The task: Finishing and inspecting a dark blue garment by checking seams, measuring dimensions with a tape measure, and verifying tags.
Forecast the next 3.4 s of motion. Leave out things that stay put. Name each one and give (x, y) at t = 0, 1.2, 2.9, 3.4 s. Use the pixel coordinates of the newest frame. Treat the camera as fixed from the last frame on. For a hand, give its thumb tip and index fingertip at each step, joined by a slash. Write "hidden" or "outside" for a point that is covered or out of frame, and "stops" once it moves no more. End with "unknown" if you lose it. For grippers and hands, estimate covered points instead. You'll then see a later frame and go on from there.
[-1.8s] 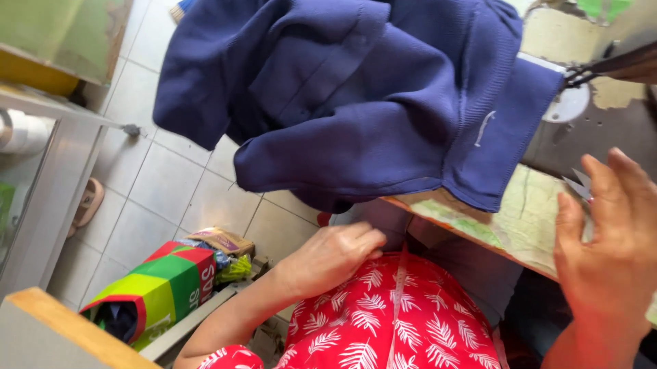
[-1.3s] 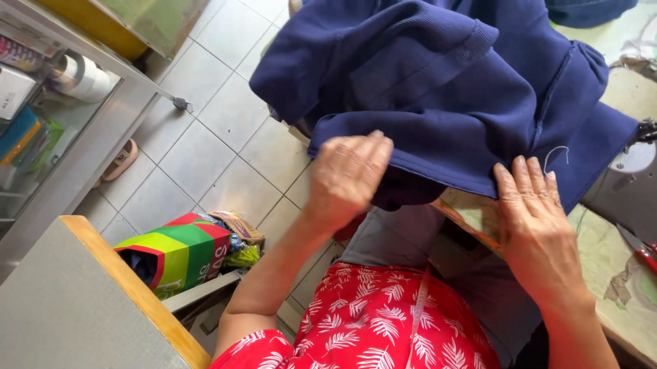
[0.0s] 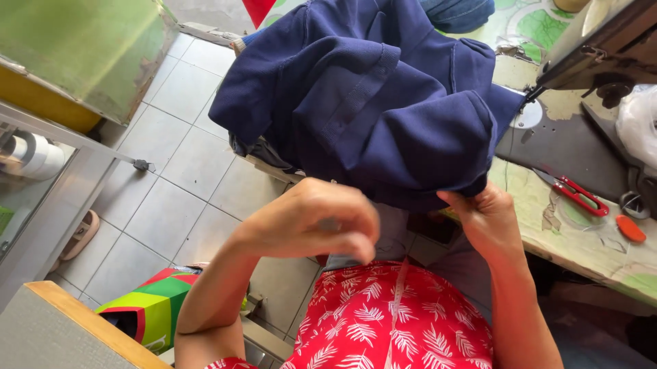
dark blue garment: (370, 108) (437, 103) (590, 305) (485, 265)
left hand: (376, 252)/(379, 233) outside (636, 235)/(633, 261) (519, 271)/(535, 291)
right hand: (446, 194)/(449, 184) (538, 170)/(543, 114) outside (597, 288)/(609, 274)

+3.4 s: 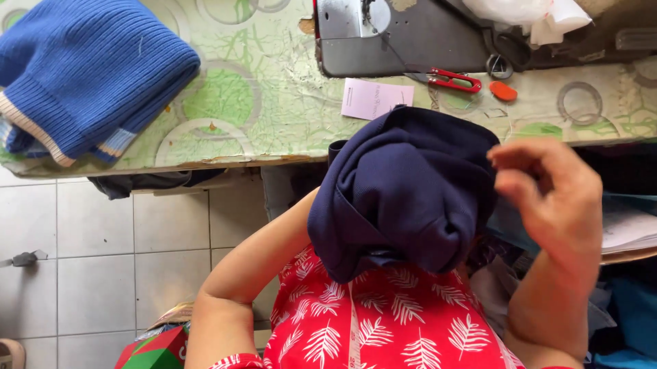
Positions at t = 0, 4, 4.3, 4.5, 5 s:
dark blue garment: (406, 190) (257, 103) (249, 97) (224, 87) (140, 89)
left hand: (431, 188)/(453, 193) (172, 218)/(170, 209) (181, 220)/(157, 195) (167, 205)/(155, 188) outside

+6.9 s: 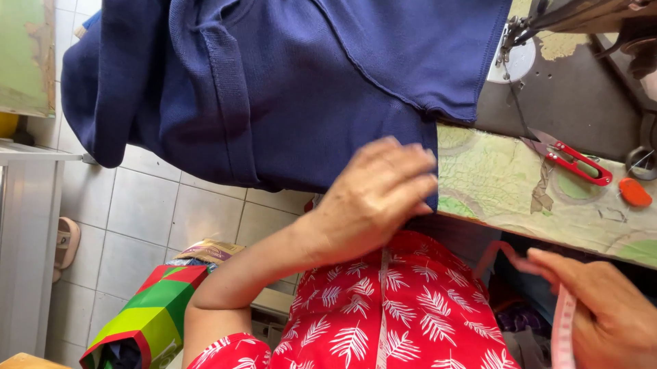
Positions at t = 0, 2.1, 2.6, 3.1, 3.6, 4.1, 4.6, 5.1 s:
dark blue garment: (287, 87) (287, 87) (287, 87) (287, 87) (287, 87) (287, 87) (287, 87) (272, 78)
pink tape measure: (563, 307) (427, 243) (417, 314) (422, 287) (468, 207) (489, 167) (480, 232) (517, 221)
left hand: (433, 215)/(438, 185) (376, 250)/(373, 241) (369, 295)/(393, 277) (318, 263)/(323, 262) (391, 191)/(380, 190) (375, 180)/(366, 179) (411, 175)/(401, 177) (424, 176)/(425, 132)

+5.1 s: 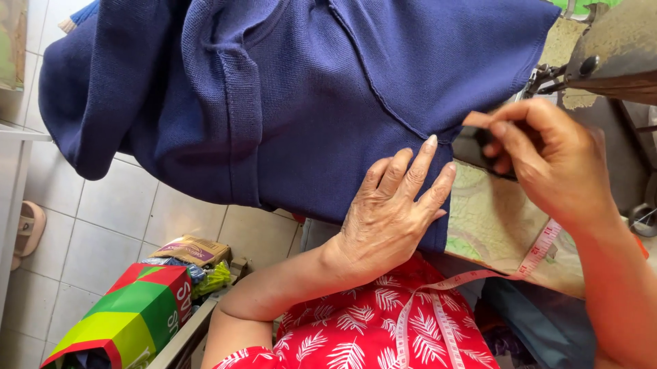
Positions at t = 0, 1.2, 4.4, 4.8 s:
dark blue garment: (293, 92) (300, 88) hidden (596, 70)
right hand: (496, 123)/(491, 125) (471, 164)/(474, 173) (611, 242)/(629, 225) (619, 267)/(631, 238)

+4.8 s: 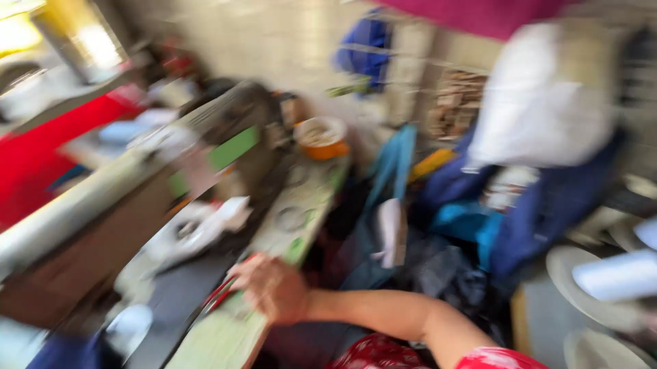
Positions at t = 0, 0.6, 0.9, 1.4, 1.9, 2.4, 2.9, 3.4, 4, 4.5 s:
dark blue garment: (67, 351) outside outside outside outside outside outside outside outside outside
right hand: (247, 292)/(230, 286) (244, 293)/(226, 284) outside outside outside (191, 354)/(171, 349) outside outside/(176, 356) outside outside

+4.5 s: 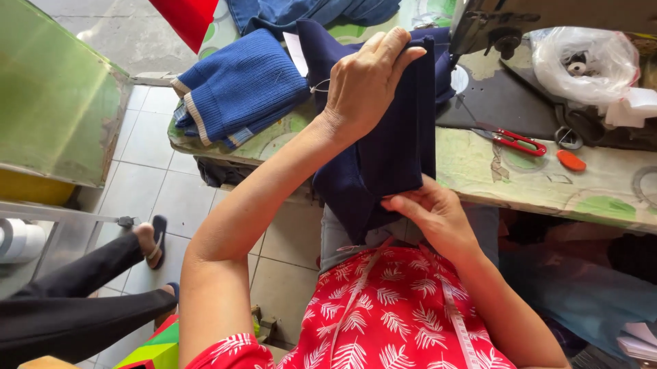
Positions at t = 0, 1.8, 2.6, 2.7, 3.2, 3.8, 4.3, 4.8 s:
dark blue garment: (385, 133) (367, 121) (200, 105) (225, 81) (317, 104) (331, 95) (345, 97) (344, 99)
right hand: (392, 202)/(388, 193) (427, 156)/(419, 138) (277, 36)/outside (328, 58)/(334, 34) (435, 221)/(432, 215) (442, 223)/(469, 205) (449, 211)/(455, 187) (450, 212)/(457, 190)

